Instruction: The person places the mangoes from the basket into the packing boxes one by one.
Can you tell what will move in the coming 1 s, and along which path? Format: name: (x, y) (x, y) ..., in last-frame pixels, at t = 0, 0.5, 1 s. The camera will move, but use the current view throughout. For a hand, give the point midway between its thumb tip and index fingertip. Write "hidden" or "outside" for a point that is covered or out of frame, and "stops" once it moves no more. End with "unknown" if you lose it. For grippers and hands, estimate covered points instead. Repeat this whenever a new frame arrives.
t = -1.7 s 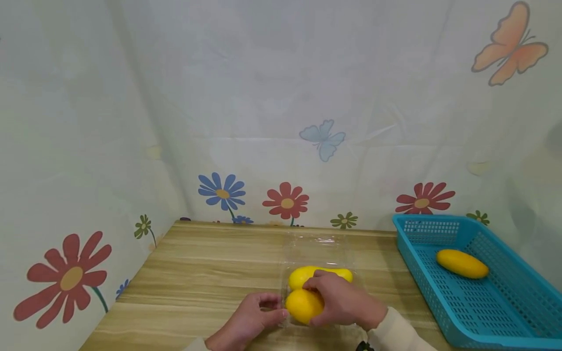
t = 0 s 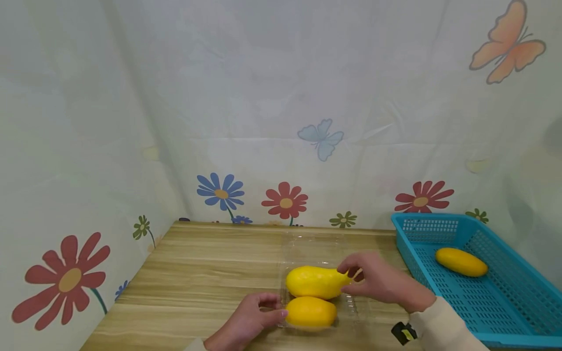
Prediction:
right hand: (332, 278) (366, 251) (393, 236)

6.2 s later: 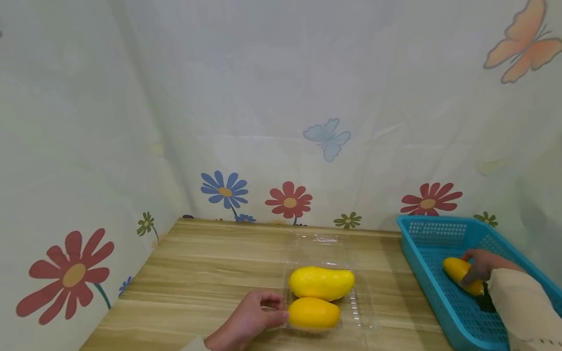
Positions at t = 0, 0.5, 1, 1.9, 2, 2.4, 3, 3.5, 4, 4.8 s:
small oval yellow mango: hidden hidden (466, 265) (443, 255) (440, 255) (420, 257) (387, 271) (365, 277) (351, 288) (350, 305)

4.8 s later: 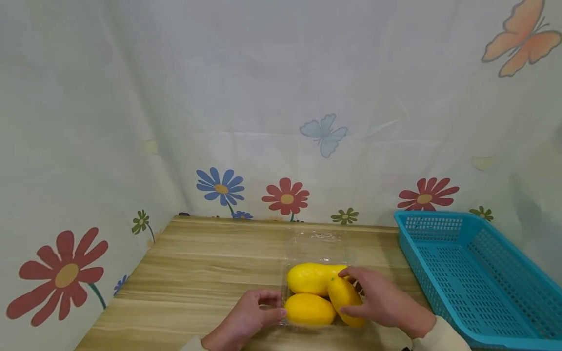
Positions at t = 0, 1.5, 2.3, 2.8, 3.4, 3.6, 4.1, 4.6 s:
left hand: (279, 302) (280, 300) (267, 259) (274, 252) (282, 255) (283, 254) (282, 249) (280, 250)
right hand: (332, 292) (329, 290) (356, 251) (350, 255) stops

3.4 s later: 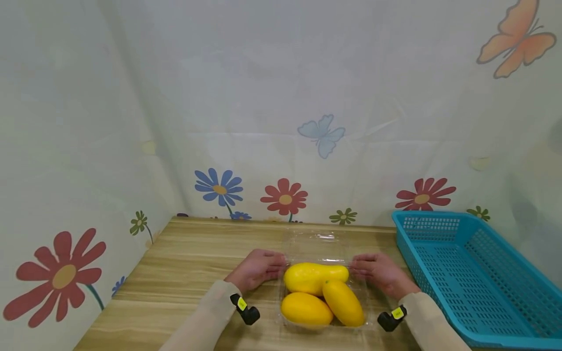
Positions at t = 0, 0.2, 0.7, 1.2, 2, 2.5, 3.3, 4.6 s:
left hand: (281, 256) (282, 254) (281, 250) (279, 251) (277, 256) (278, 256) (271, 268) (276, 303)
right hand: (344, 260) (344, 259) (345, 254) (346, 256) (349, 258) (349, 259) (355, 266) (361, 307)

